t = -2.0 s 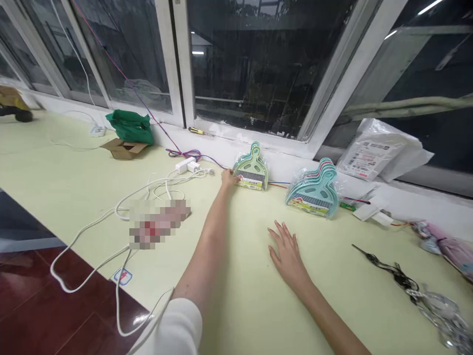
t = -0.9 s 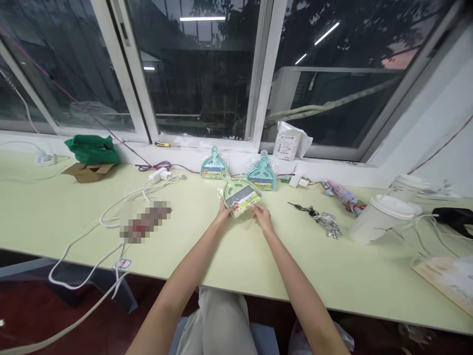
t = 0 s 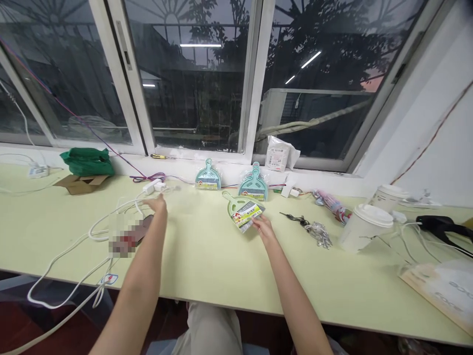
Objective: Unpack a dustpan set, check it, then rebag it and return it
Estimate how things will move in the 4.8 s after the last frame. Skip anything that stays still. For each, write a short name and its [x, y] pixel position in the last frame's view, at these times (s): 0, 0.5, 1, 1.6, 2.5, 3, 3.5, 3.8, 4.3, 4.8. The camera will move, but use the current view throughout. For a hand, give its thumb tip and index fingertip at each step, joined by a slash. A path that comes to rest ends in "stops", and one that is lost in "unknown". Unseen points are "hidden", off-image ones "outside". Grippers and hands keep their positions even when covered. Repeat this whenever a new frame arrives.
light green dustpan: [244, 211] [240, 213] [240, 218] [240, 226] [200, 229] [200, 229] [200, 229] [200, 229] [239, 237] [256, 238]
green hand brush with gray bristles: [244, 211] [240, 213] [240, 218] [240, 226] [268, 242] [268, 242] [268, 242] [265, 241] [255, 239] [260, 238]
colorful cardboard label: [248, 216] [243, 218] [308, 222] stops
clear plastic bag: [196, 211] [145, 208] stops
right hand: [250, 219]/[254, 214] [244, 221]/[249, 217] [268, 213]/[263, 215] [253, 212]/[247, 216] [268, 226]/[268, 227] unknown

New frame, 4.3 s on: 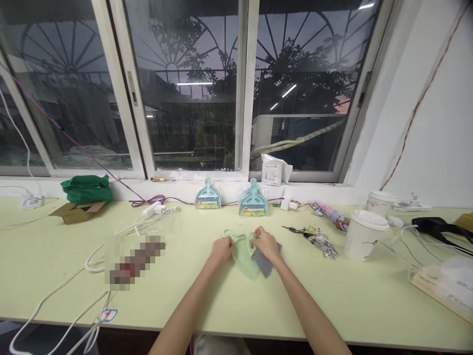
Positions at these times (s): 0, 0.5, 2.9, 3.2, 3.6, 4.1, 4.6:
light green dustpan: [245, 253] [262, 253] [250, 234] [251, 241] [251, 236] [244, 234] [240, 229]
green hand brush with gray bristles: [261, 254] [266, 252] [251, 233] [250, 239] [251, 235] [245, 233] [240, 229]
colorful cardboard label: [311, 232] [311, 232] [249, 241] [250, 247] [254, 243] [249, 239] [247, 233]
left hand: [231, 243]/[230, 248] [242, 244]/[247, 244] [241, 241]/[244, 230] [243, 236]/[242, 230] [243, 243]/[239, 231] [239, 238]/[232, 229] [236, 235]/[229, 227]
right hand: [257, 241]/[255, 236] [255, 246]/[254, 242] [260, 246]/[256, 247] [264, 250]/[257, 256] [282, 236]/[283, 216] unknown

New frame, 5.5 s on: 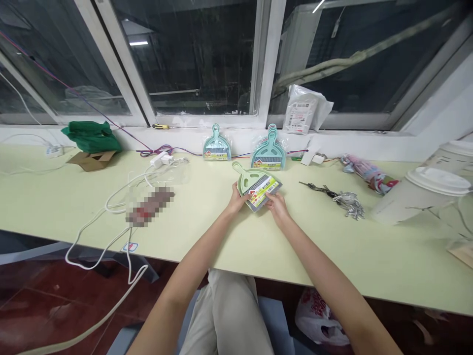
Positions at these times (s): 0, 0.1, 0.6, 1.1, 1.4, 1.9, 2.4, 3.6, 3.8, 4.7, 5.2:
light green dustpan: [256, 186] [259, 185] [256, 186] [257, 197] [256, 193] [258, 185] [260, 181] [262, 176] [264, 176] [253, 190] [260, 192]
green hand brush with gray bristles: [256, 185] [259, 184] [256, 185] [257, 196] [257, 192] [258, 184] [260, 180] [262, 175] [264, 175] [253, 189] [260, 190]
clear plastic bag: [155, 179] [155, 179] [182, 175] [221, 178] [222, 175] [228, 174] [251, 173] [259, 174] [260, 175] [253, 191] [260, 191]
left hand: [254, 194]/[244, 182] [241, 183]/[234, 175] [210, 178]/[209, 179] [222, 188]/[224, 190] [225, 182]/[227, 183] [233, 174]/[218, 165] [245, 179]/[248, 181] [255, 184]/[258, 182] [260, 190]/[263, 184] [238, 189]/[242, 189] [250, 194]/[247, 185]
right hand: [265, 191]/[268, 190] [267, 191]/[270, 189] [265, 191]/[268, 190] [266, 198]/[268, 194] [264, 195]/[268, 191] [266, 192]/[271, 190] [266, 189]/[270, 187] [265, 187]/[270, 186] [267, 185]/[272, 186] [274, 191]/[270, 194] [274, 195]/[276, 187]

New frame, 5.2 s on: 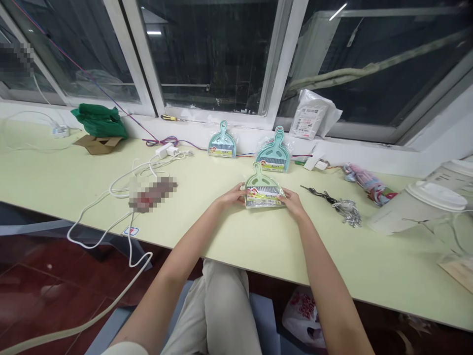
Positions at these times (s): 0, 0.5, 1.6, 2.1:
light green dustpan: [262, 190] [270, 175] [272, 155] [274, 155]
green hand brush with gray bristles: [262, 189] [270, 175] [272, 155] [274, 156]
colorful cardboard label: [264, 198] [268, 185] [270, 163] [272, 163]
clear plastic bag: [262, 189] [270, 173] [272, 153] [274, 153]
left hand: [252, 192]/[249, 183] [255, 182]/[253, 179] [259, 164]/[255, 153] [254, 166]/[248, 160]
right hand: [275, 195]/[277, 188] [284, 184]/[290, 177] [282, 167]/[292, 157] [280, 171]/[285, 159]

